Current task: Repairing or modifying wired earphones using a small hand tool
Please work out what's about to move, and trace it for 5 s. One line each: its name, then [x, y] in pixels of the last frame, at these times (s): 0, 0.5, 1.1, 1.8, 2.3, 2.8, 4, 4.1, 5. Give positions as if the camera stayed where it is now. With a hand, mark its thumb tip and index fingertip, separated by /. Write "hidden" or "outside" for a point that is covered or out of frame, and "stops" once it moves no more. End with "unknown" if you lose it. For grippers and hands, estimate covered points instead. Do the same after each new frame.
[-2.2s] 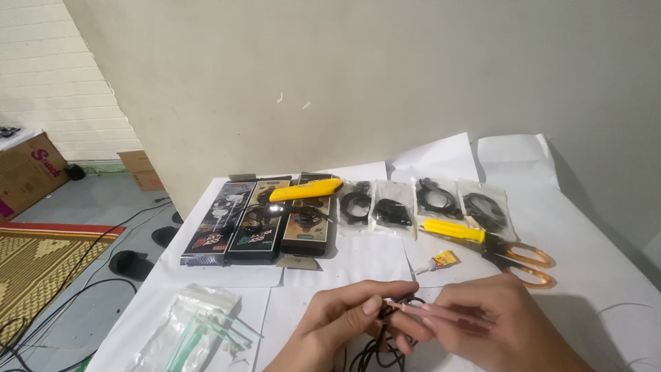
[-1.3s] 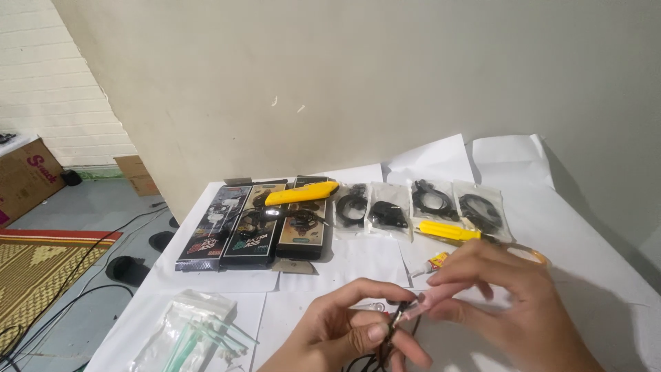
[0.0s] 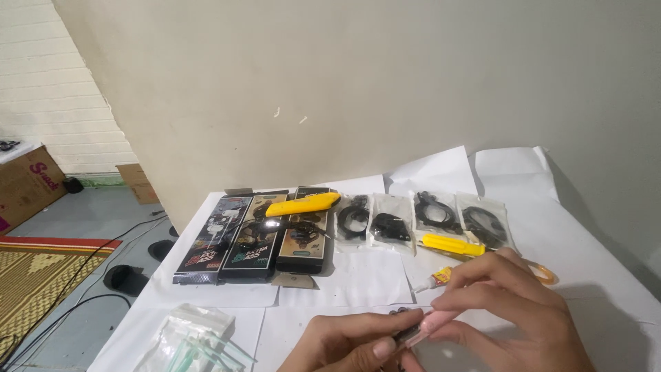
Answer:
pink craft knife: [434, 322] [436, 318] [444, 313] [451, 327] [442, 329] [436, 340] [440, 339] stops
black wired earphones with inline remote: [404, 336] [402, 332] [384, 318] [388, 320] [384, 319] [391, 323] [395, 326] [394, 327] [391, 331]
left hand: [395, 347]/[420, 316] [397, 350]/[421, 313] [376, 328]/[405, 291] [384, 336]/[407, 292] [382, 334]/[403, 288] [392, 345]/[408, 295] [395, 341]/[412, 302] [398, 344]/[411, 302] [398, 352]/[406, 300]
right hand: [424, 329]/[431, 313] [428, 331]/[430, 307] [425, 318]/[422, 308] [440, 331]/[432, 320] [425, 347]/[416, 319] [416, 343]/[425, 354] [416, 335]/[429, 350] [414, 339]/[425, 348] [424, 338]/[418, 344]

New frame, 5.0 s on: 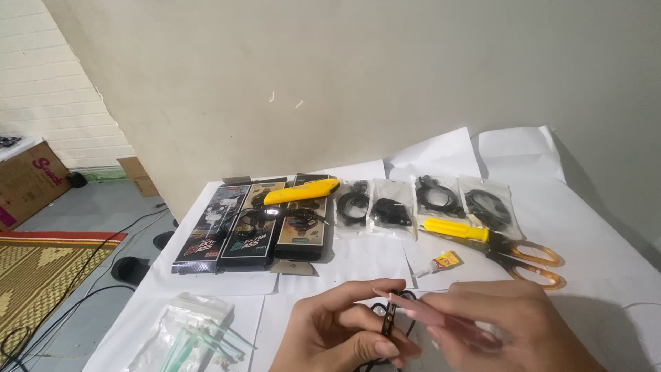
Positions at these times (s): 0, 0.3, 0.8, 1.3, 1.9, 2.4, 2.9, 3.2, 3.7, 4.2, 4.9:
pink craft knife: [440, 319] [434, 324] [432, 333] [431, 314] [428, 318] [431, 309] [434, 310] [439, 323] [442, 309] [438, 328] [442, 332]
black wired earphones with inline remote: [389, 316] [384, 311] [382, 305] [376, 312] [382, 304] [383, 309] [386, 311] [386, 310] [387, 314] [383, 306] [385, 301]
left hand: [396, 337]/[405, 285] [387, 328]/[396, 277] [386, 328]/[389, 274] [377, 320]/[397, 283] [389, 329]/[391, 276] [389, 332]/[395, 282] [391, 335]/[395, 284] [391, 337]/[393, 284] [397, 336]/[400, 287] [385, 325]/[388, 279] [388, 327]/[397, 279]
right hand: [424, 323]/[417, 328] [414, 325]/[409, 323] [420, 334]/[392, 311] [421, 319]/[400, 306] [427, 322]/[400, 306] [432, 318]/[403, 298] [433, 327]/[403, 299] [429, 329]/[399, 306] [435, 317]/[404, 296] [418, 353]/[398, 317] [431, 337]/[402, 331]

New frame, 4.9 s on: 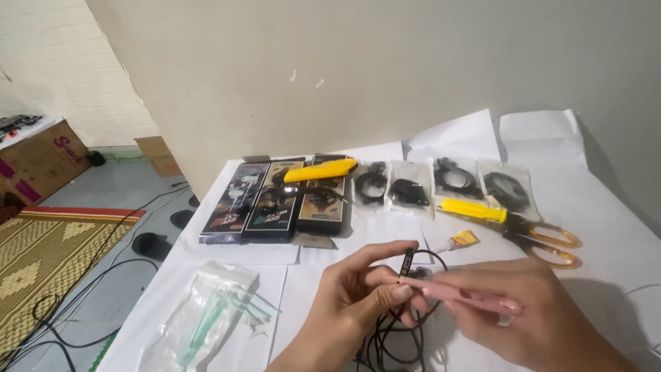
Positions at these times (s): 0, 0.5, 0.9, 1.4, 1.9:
pink craft knife: [460, 296] [456, 279] [457, 288] [459, 291] [464, 275]
black wired earphones with inline remote: [406, 267] [409, 277] [409, 278] [416, 283] [412, 283]
left hand: [409, 289]/[417, 248] [411, 295]/[421, 252] [412, 301]/[420, 259] [423, 305]/[426, 254] [413, 299]/[414, 284]
right hand: [448, 301]/[421, 294] [449, 290]/[427, 268] [438, 304]/[422, 276] [446, 301]/[442, 295] [480, 279]/[460, 286]

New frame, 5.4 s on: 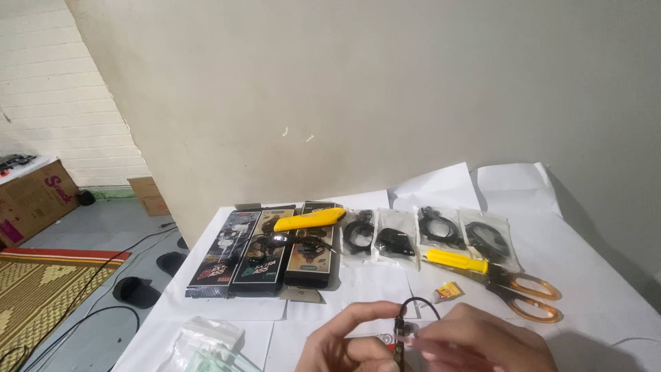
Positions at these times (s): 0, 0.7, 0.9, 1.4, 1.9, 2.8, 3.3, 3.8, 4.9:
pink craft knife: [442, 352] [450, 360] [452, 351] [441, 343] [439, 341] [434, 334] [429, 328] [429, 323] [469, 318]
black wired earphones with inline remote: [400, 337] [401, 340] [404, 344] [398, 345] [395, 334] [404, 337] [407, 342] [402, 334] [416, 335]
left hand: [399, 363]/[402, 309] [405, 368]/[408, 306] [407, 369]/[415, 300] [403, 360]/[414, 305] [401, 356]/[397, 297] [400, 354]/[407, 337] [406, 365]/[425, 344] [406, 356]/[420, 350] [397, 344]/[400, 356]
right hand: [423, 360]/[412, 346] [413, 353]/[411, 346] [419, 347]/[418, 332] [421, 346]/[419, 330] [419, 352]/[409, 324] [424, 338]/[414, 326] [424, 332]/[412, 337] [427, 323]/[410, 331] [439, 330]/[438, 330]

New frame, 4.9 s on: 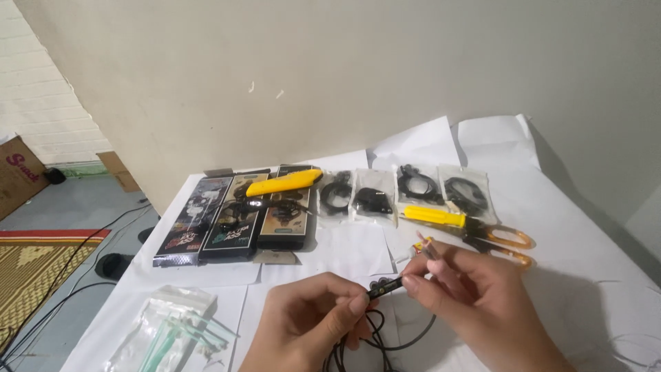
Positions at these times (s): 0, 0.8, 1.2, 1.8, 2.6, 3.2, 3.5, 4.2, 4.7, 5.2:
pink craft knife: [440, 269] [482, 279] [456, 288] [403, 310] [408, 298] [395, 303] [406, 295] [414, 307] [407, 307] [415, 323]
black wired earphones with inline remote: [386, 288] [398, 300] [384, 321] [345, 304] [369, 286] [364, 284] [370, 290] [365, 302] stops
left hand: [365, 298]/[370, 309] [376, 318]/[372, 303] [386, 330]/[371, 323] [359, 312]/[348, 314] [362, 303]/[388, 282] [368, 311]/[384, 273] [368, 316]/[379, 261] [367, 326]/[383, 267] stops
right hand: [410, 282]/[409, 283] [431, 295]/[432, 296] [414, 310]/[424, 317] [383, 315]/[383, 300] [390, 301]/[383, 283] [378, 310]/[370, 295] [388, 301]/[385, 284] [391, 299]/[374, 304] [389, 314]/[374, 304] [383, 330]/[383, 334]

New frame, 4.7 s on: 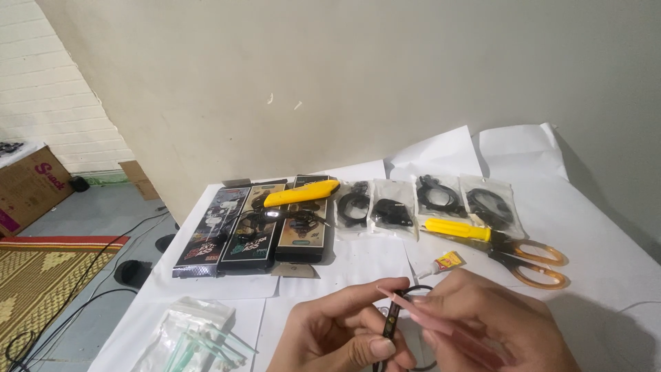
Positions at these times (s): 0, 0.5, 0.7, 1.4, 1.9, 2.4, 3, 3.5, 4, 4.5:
pink craft knife: [440, 328] [451, 345] [449, 330] [448, 328] [458, 334] [452, 341] [447, 331] [449, 343] [445, 345] [438, 347]
right hand: [420, 333]/[404, 323] [416, 352]/[415, 356] [418, 322]/[409, 328] [422, 317]/[417, 326] [422, 333]/[415, 338] [426, 352]/[409, 340] [422, 327]/[418, 330] [416, 344]/[414, 357] [406, 351]/[407, 348] [410, 347]/[415, 357]

